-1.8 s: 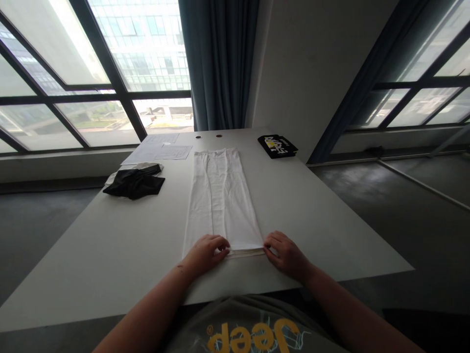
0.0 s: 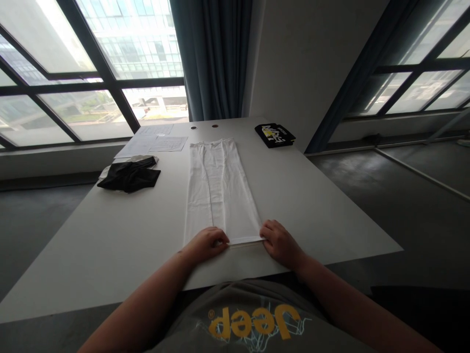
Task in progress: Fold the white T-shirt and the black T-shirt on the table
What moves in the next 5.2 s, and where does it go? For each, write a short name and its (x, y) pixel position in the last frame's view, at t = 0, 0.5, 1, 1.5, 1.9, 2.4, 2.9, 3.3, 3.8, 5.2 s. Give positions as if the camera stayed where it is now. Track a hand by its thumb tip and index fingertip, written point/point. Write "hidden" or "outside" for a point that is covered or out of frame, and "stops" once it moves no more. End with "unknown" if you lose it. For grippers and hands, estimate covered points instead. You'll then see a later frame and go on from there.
white T-shirt: (219, 186) (219, 186) (219, 188) (216, 188) (217, 188) (217, 190) (218, 194) (222, 200) (222, 196) (221, 193)
left hand: (225, 246)/(226, 245) (225, 247)/(230, 245) (221, 248)/(226, 249) (206, 260)/(212, 241) (180, 244)/(192, 238) (177, 237)/(190, 231) (185, 245)/(193, 245) (183, 218)/(187, 219) (191, 202)/(191, 204) (203, 210)/(196, 199)
right hand: (267, 239)/(263, 241) (267, 241)/(267, 244) (249, 231)/(241, 213) (248, 249)/(237, 230) (257, 231)/(244, 228) (251, 240)/(244, 231) (256, 244)/(248, 243) (256, 207)/(256, 215) (248, 194)/(248, 195) (238, 207)/(241, 194)

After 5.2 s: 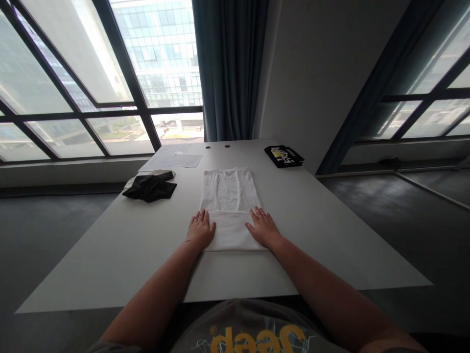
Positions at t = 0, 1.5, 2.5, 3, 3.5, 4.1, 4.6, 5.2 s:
white T-shirt: (231, 208) (233, 231) (233, 227) (233, 231) (234, 232) (233, 232) (235, 243) (235, 241)
left hand: (214, 223)/(207, 212) (208, 192)/(208, 186) (205, 188)/(202, 179) (201, 205)/(196, 196) (201, 216)/(204, 218) (209, 212)/(211, 216) (225, 211)/(225, 201) (207, 207)/(206, 199)
right hand: (247, 223)/(251, 210) (251, 193)/(251, 187) (256, 180)/(256, 176) (262, 201)/(261, 198) (263, 212)/(259, 213) (255, 211)/(251, 211) (241, 210)/(241, 199) (258, 204)/(256, 195)

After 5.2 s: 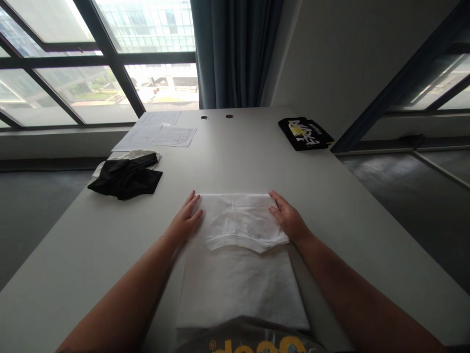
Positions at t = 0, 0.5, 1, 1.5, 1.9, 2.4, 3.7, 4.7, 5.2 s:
white T-shirt: (237, 254) (237, 254) (236, 254) (235, 246) (235, 243) (235, 242) (234, 240) (240, 239) (237, 242)
left hand: (201, 211)/(200, 196) (188, 225)/(188, 214) (197, 205)/(198, 199) (200, 196)/(199, 187) (200, 194)/(198, 185) (203, 190)/(202, 181) (195, 199)/(192, 189) (198, 210)/(195, 197) (192, 204)/(195, 204)
right hand: (270, 207)/(268, 193) (278, 224)/(284, 227) (272, 209)/(265, 203) (265, 192)/(266, 187) (265, 193)/(266, 188) (266, 192)/(265, 183) (268, 208)/(271, 207) (244, 201)/(240, 190) (201, 218)/(196, 215)

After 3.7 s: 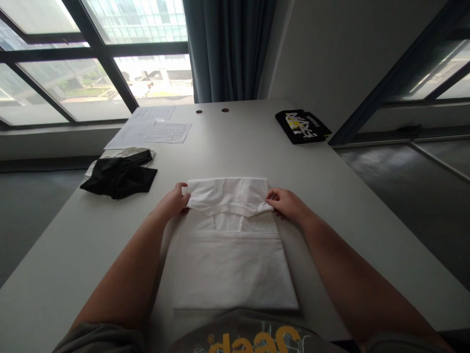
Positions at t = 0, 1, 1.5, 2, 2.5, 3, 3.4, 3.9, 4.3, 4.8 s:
left hand: (191, 196)/(188, 186) (194, 207)/(191, 194) (188, 201)/(191, 201) (188, 198)/(191, 204) (189, 200)/(195, 198) (189, 185)/(194, 185) (192, 185)/(197, 185) (211, 200)/(216, 187) (235, 205)/(238, 192) (252, 214)/(260, 198)
right hand: (265, 203)/(268, 202) (241, 196)/(237, 186) (197, 215)/(193, 212) (205, 199)/(205, 201) (210, 206)/(211, 207) (209, 209)/(207, 210) (218, 220)/(204, 217) (257, 198)/(249, 187) (280, 207)/(276, 198) (275, 202)/(273, 199)

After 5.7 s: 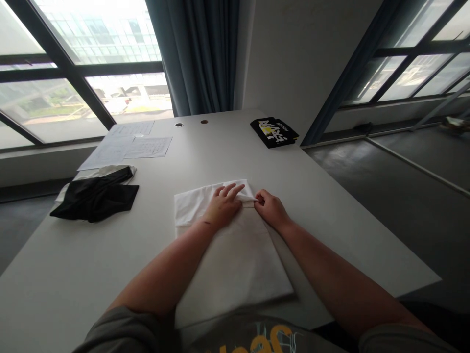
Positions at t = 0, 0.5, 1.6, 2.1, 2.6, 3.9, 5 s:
white T-shirt: (222, 240) (224, 243) (224, 241) (224, 243) (223, 246) (224, 231) (221, 228)
left hand: (239, 207)/(239, 208) (235, 211)/(240, 209) (205, 230)/(211, 216) (187, 330)/(197, 281) (176, 320)/(197, 305) (182, 213)/(183, 215) (176, 216)/(175, 208)
right hand: (257, 203)/(256, 201) (257, 211)/(254, 211) (245, 206)/(241, 189) (273, 254)/(260, 248) (284, 282)/(260, 274) (255, 201)/(255, 203) (252, 196)/(250, 193)

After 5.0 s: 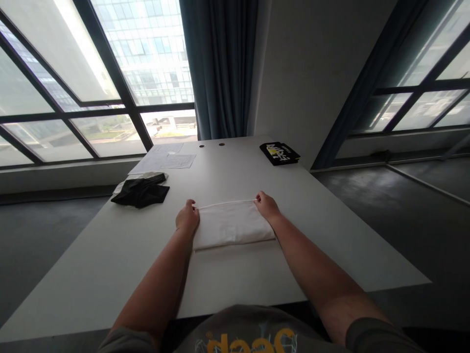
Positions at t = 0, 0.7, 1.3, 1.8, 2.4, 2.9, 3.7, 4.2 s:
right hand: (257, 200)/(256, 198) (242, 211)/(247, 200) (254, 212)/(256, 202) (259, 210)/(264, 210) (259, 201)/(260, 204) (261, 212)/(266, 210) (260, 223)/(260, 219) (244, 215)/(244, 204)

